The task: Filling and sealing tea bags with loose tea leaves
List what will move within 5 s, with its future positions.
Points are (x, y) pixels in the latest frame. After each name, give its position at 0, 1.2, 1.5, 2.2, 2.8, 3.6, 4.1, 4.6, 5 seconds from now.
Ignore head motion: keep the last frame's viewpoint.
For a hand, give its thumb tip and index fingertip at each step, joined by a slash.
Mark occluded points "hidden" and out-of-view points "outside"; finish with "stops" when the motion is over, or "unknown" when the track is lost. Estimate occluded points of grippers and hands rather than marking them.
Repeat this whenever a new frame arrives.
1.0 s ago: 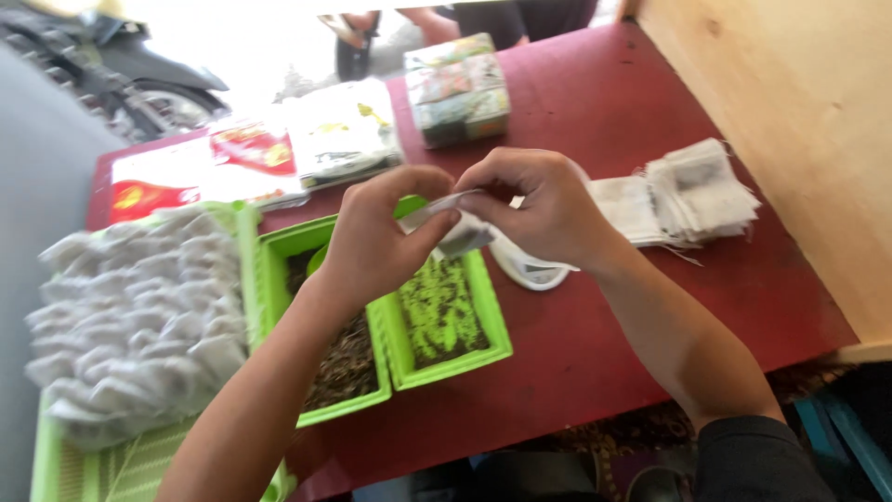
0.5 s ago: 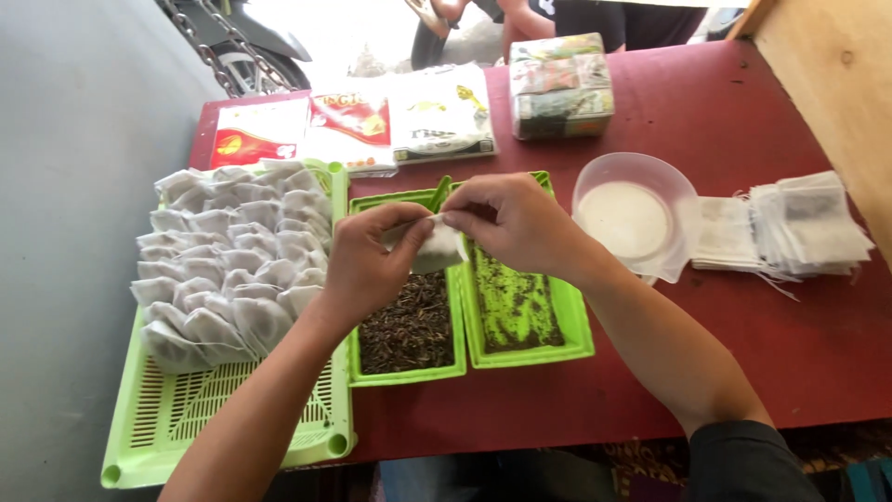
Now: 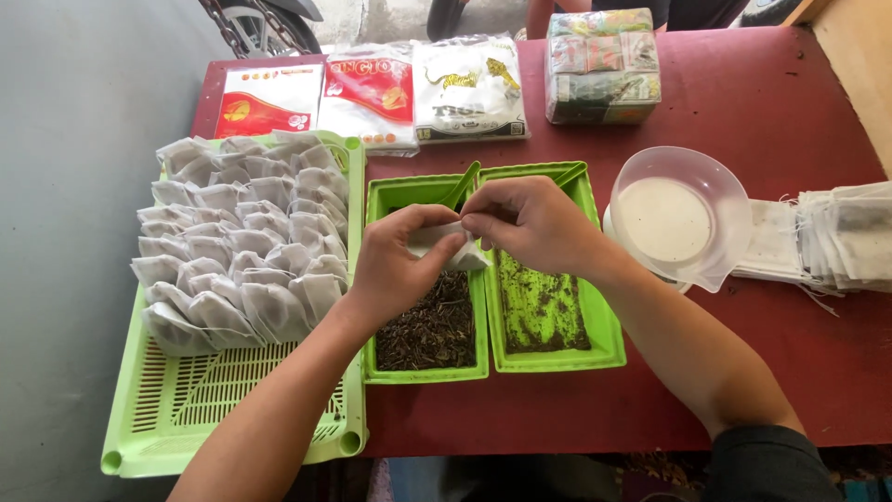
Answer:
filled white tea bag: (449, 247) (449, 251) (454, 255) (456, 259) (464, 252) (474, 270) (480, 258) (477, 253) (469, 264)
left hand: (462, 233)/(461, 223) (459, 226)/(463, 230) (456, 221)/(459, 228) (460, 231)/(463, 233) (459, 228)/(463, 234) (463, 237)/(472, 238) (470, 242)/(467, 235) (457, 235)/(462, 246) (448, 227)/(451, 236)
right hand: (467, 221)/(460, 224) (496, 217)/(496, 226) (490, 210)/(496, 216) (498, 221)/(502, 231) (502, 233)/(499, 245) (474, 246)/(454, 236) (468, 237)/(469, 234) (473, 238)/(476, 238) (473, 239)/(465, 228)

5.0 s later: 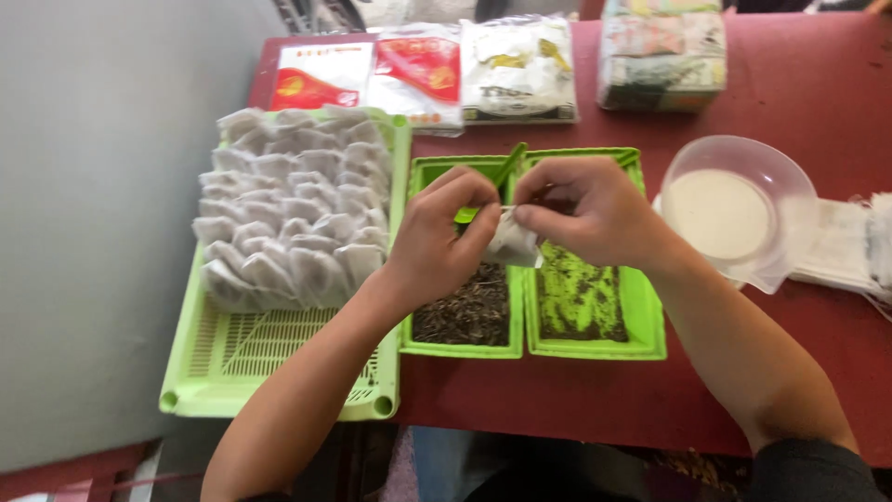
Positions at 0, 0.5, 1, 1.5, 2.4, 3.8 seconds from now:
filled white tea bag: (511, 240) (360, 280) (330, 293) (335, 292) (352, 292) (352, 294)
left hand: (494, 201)/(496, 210) (347, 243)/(349, 243) (341, 291)/(335, 271) (341, 307)/(336, 266) (352, 308)/(345, 277) (347, 285)/(340, 284)
right hand: (518, 216)/(510, 205) (361, 244)/(345, 241) (326, 280)/(321, 282) (336, 271)/(335, 273) (355, 288)/(352, 271) (373, 272)/(360, 265)

